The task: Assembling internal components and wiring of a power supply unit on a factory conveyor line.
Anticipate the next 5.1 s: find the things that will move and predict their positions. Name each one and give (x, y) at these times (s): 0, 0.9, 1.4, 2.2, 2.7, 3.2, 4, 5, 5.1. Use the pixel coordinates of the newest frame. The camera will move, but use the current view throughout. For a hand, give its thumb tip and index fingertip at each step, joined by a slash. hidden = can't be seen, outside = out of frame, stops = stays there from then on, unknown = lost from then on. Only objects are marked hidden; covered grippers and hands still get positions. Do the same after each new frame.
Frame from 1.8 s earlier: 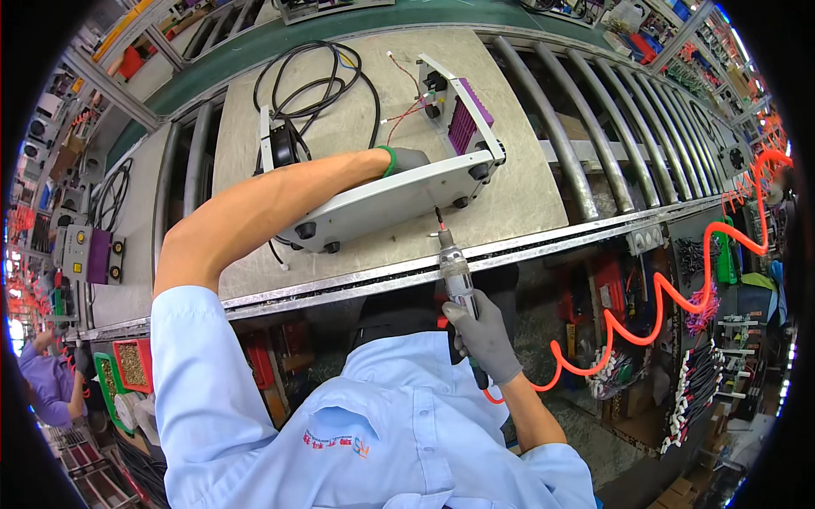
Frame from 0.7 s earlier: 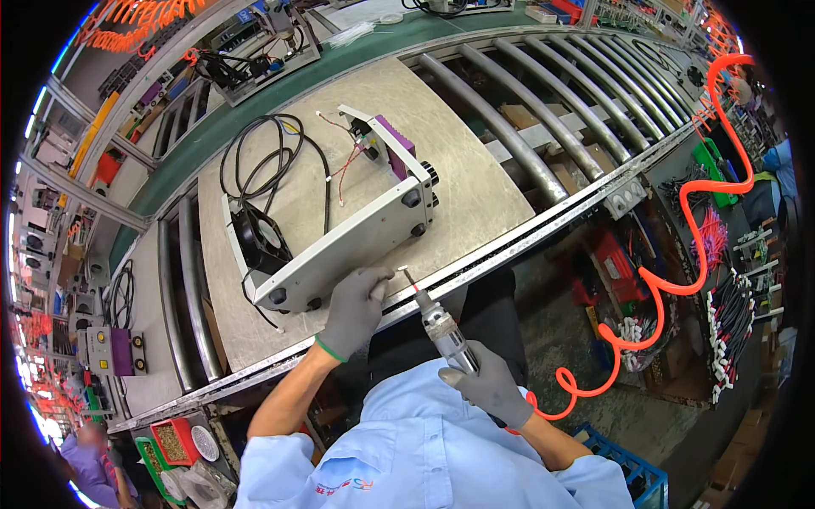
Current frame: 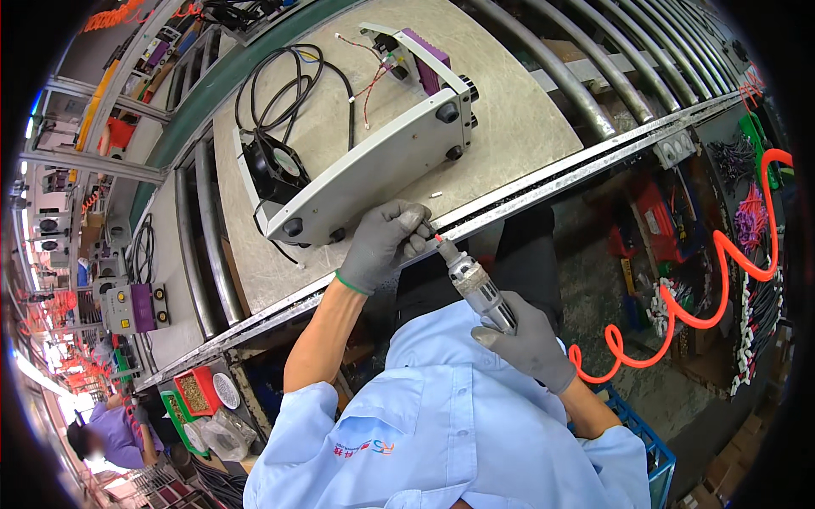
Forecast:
gray power supply chassis with fan: (363, 159) (363, 159) (363, 159) (373, 160) (378, 159) (384, 153) (389, 159) (344, 106) (342, 108)
pneumatic screwdriver: (478, 288) (494, 268) (404, 286) (393, 289) (392, 285) (386, 289) (380, 292) (688, 162) (684, 162)
small white plastic standoff: (436, 195) (422, 204) (298, 163) hidden hidden hidden hidden hidden hidden
left hand: (417, 208)/(423, 216) (422, 209)/(419, 205) (287, 159)/(295, 157) (358, 174)/(361, 174) (349, 176)/(353, 177) (360, 168)/(360, 168) (362, 167)/(360, 168) (337, 129)/(319, 118) (334, 126)/(317, 116)
right hand: (476, 334)/(487, 307) (490, 313)/(496, 298) (407, 318)/(416, 310) (396, 315)/(404, 314) (397, 315)/(406, 315) (402, 313)/(408, 317) (391, 316)/(399, 319) (673, 176)/(670, 163) (671, 172)/(667, 158)

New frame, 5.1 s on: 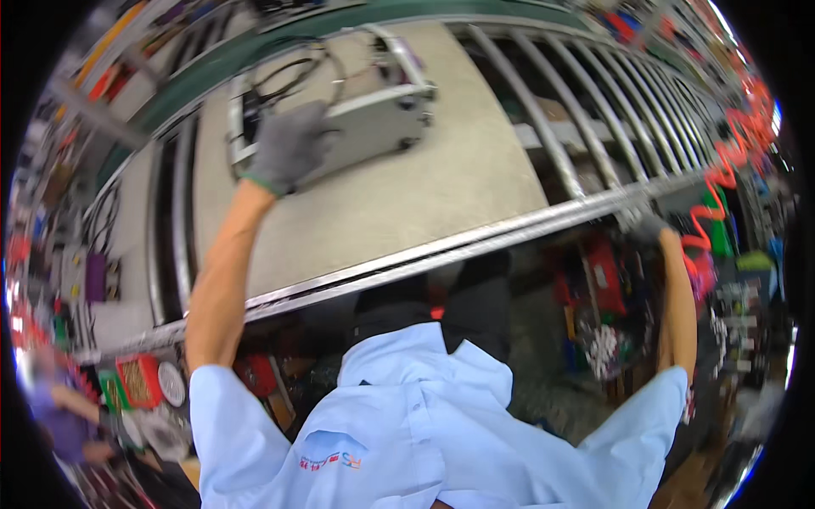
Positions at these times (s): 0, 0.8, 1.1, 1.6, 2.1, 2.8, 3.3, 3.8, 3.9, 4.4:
gray power supply chassis with fan: (350, 125) (349, 174) (358, 170) (349, 169) (348, 169) (353, 171) (340, 160) (352, 153) (351, 162) (351, 162)
pneumatic screwdriver: (641, 227) (645, 246) stops
left hand: (336, 140)/(324, 126) (369, 216)/(358, 210) (350, 120)/(335, 110) (345, 220)/(347, 206) (264, 340)/(271, 317) (306, 220)/(266, 205) (283, 224)/(275, 211) (310, 226)/(274, 198) (353, 244)/(344, 217) (444, 223)/(471, 186)
right hand: (626, 234)/(625, 221) (434, 196)/(453, 162) (437, 187)/(453, 163) (438, 182)/(454, 160) (440, 182)/(459, 154) (443, 185)/(459, 158) (430, 175)/(438, 155) (580, 394)/(597, 391) (590, 434)/(603, 435) outside

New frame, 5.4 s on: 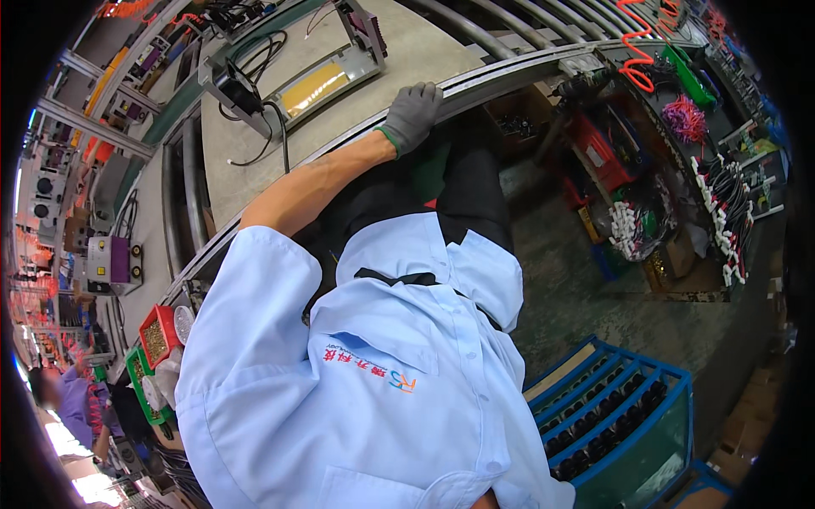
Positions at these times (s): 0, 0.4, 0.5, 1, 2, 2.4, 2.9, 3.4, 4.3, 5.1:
circuit board with capacitors: hidden (674, 429) (672, 326) (371, 137) (293, 87) (302, 84) stops
left hand: (431, 113)/(438, 90) (483, 154)/(484, 113) (519, 179)/(516, 131) (346, 125)/(365, 114) (258, 179)/(254, 177) (319, 125)/(327, 139) (336, 113)/(343, 118) (334, 107)/(351, 106) (322, 106)/(333, 98) (326, 102)/(341, 95)
right hand: (637, 423)/(639, 429) (679, 383)/(682, 379) (662, 331)/(664, 325) (335, 138)/(335, 79) (286, 85)/(286, 56) (346, 149)/(348, 158) (349, 100)/(347, 112) (347, 91)/(348, 89) (346, 84)/(346, 78) (347, 77)/(349, 73)

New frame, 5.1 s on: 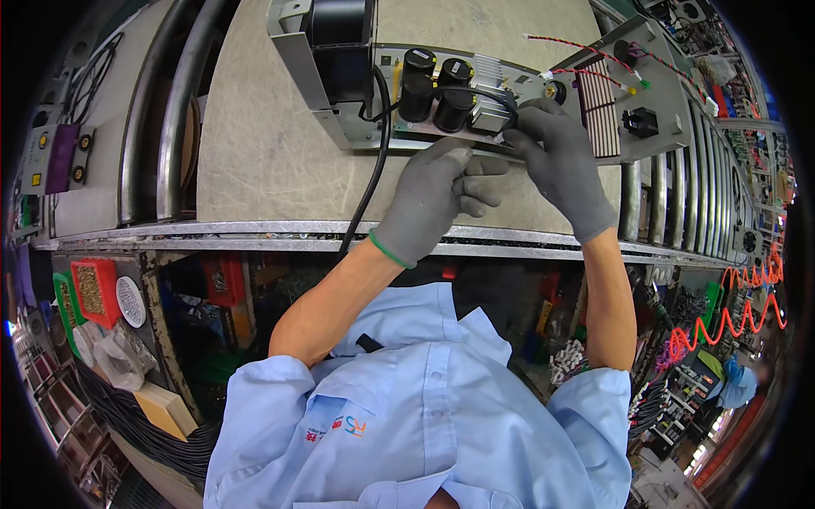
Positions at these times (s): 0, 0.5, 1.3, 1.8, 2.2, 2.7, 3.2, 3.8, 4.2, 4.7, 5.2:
circuit board with capacitors: (456, 93) (455, 94) (447, 89) (446, 84) (445, 80) (457, 79) (439, 90) (444, 90) (437, 87) stops
left hand: (460, 147)/(483, 148) (468, 152)/(489, 149) (435, 151)/(437, 156) (416, 152)/(405, 131) (443, 173)/(439, 145) (461, 181)/(453, 143) (461, 182)/(451, 163) (457, 178)/(452, 154) (454, 178)/(451, 152) (455, 177)/(454, 153) (456, 171)/(455, 151)
right hand: (512, 134)/(517, 127) (511, 135)/(516, 124) (459, 115)/(468, 58) (445, 112)/(453, 52) (454, 107)/(448, 40) (465, 105)/(466, 40) (451, 110)/(437, 50) (446, 107)/(435, 50) stops

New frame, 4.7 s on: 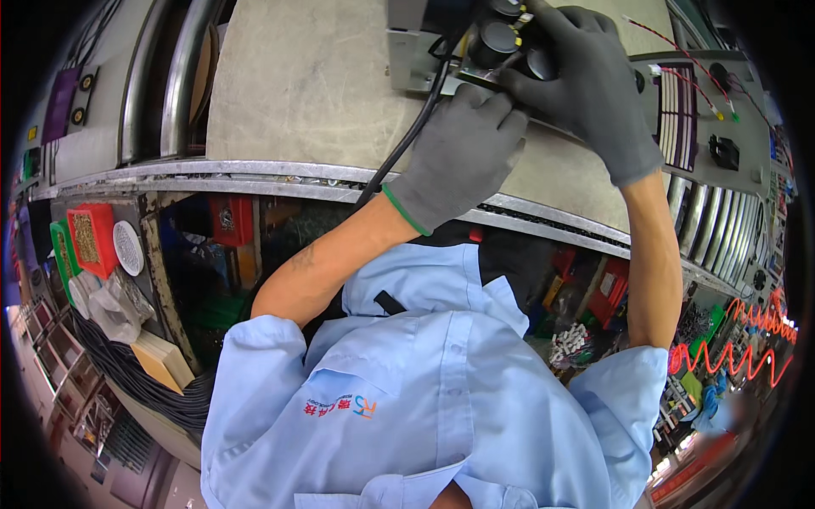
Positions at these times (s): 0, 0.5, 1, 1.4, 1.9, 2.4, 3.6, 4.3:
gray power supply chassis with fan: (541, 83) (545, 91) (551, 93) (563, 99) (559, 95) (557, 87) (525, 64) (523, 56)
left hand: (514, 142)/(518, 116) (516, 136)/(519, 114) (516, 133)/(518, 111) (516, 130)/(519, 108) (516, 129)/(516, 112) (513, 129)/(519, 108) (558, 46)/(568, 13) (558, 48)/(572, 14)
right hand: (518, 75)/(528, 7) (519, 69)/(524, 0) (521, 67)/(525, 4) (521, 67)/(528, 14) (520, 65)/(531, 13) outside (539, 137)/(565, 109) (539, 137)/(557, 112)

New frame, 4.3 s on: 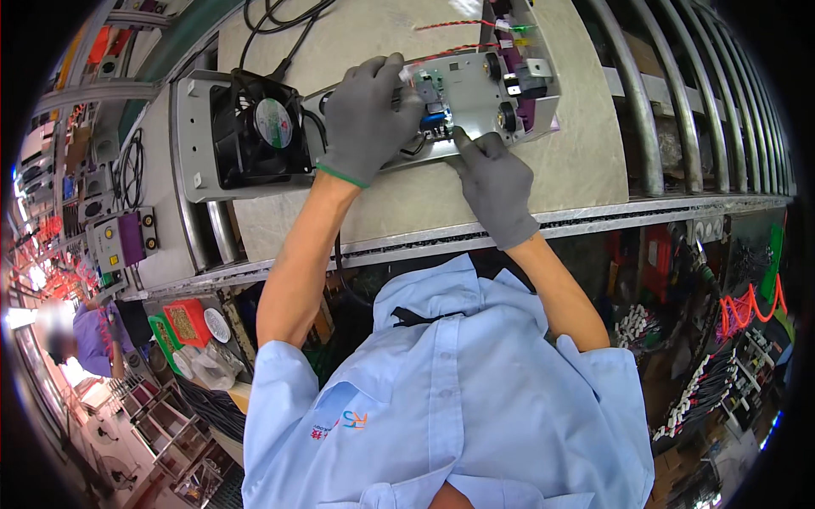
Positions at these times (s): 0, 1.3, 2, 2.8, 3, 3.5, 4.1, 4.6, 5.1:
gray power supply chassis with fan: (382, 125) (386, 113) (401, 117) (394, 119) (385, 121) (383, 120) (382, 125) (383, 123) (389, 120)
left hand: (411, 93)/(401, 58) (418, 80)/(408, 62) (427, 88)/(412, 57) (421, 95)/(408, 66) (420, 97)/(404, 67) (417, 101)/(402, 68) (416, 97)/(403, 78) (436, 80)/(428, 73) (436, 75)/(427, 70)
right hand: (456, 163)/(457, 135) (457, 121)/(460, 70) (467, 102)/(459, 51) (458, 96)/(461, 67) (458, 100)/(453, 70) (455, 93)/(459, 68) (458, 106)/(451, 90) (441, 158)/(467, 103) (429, 161)/(451, 107)

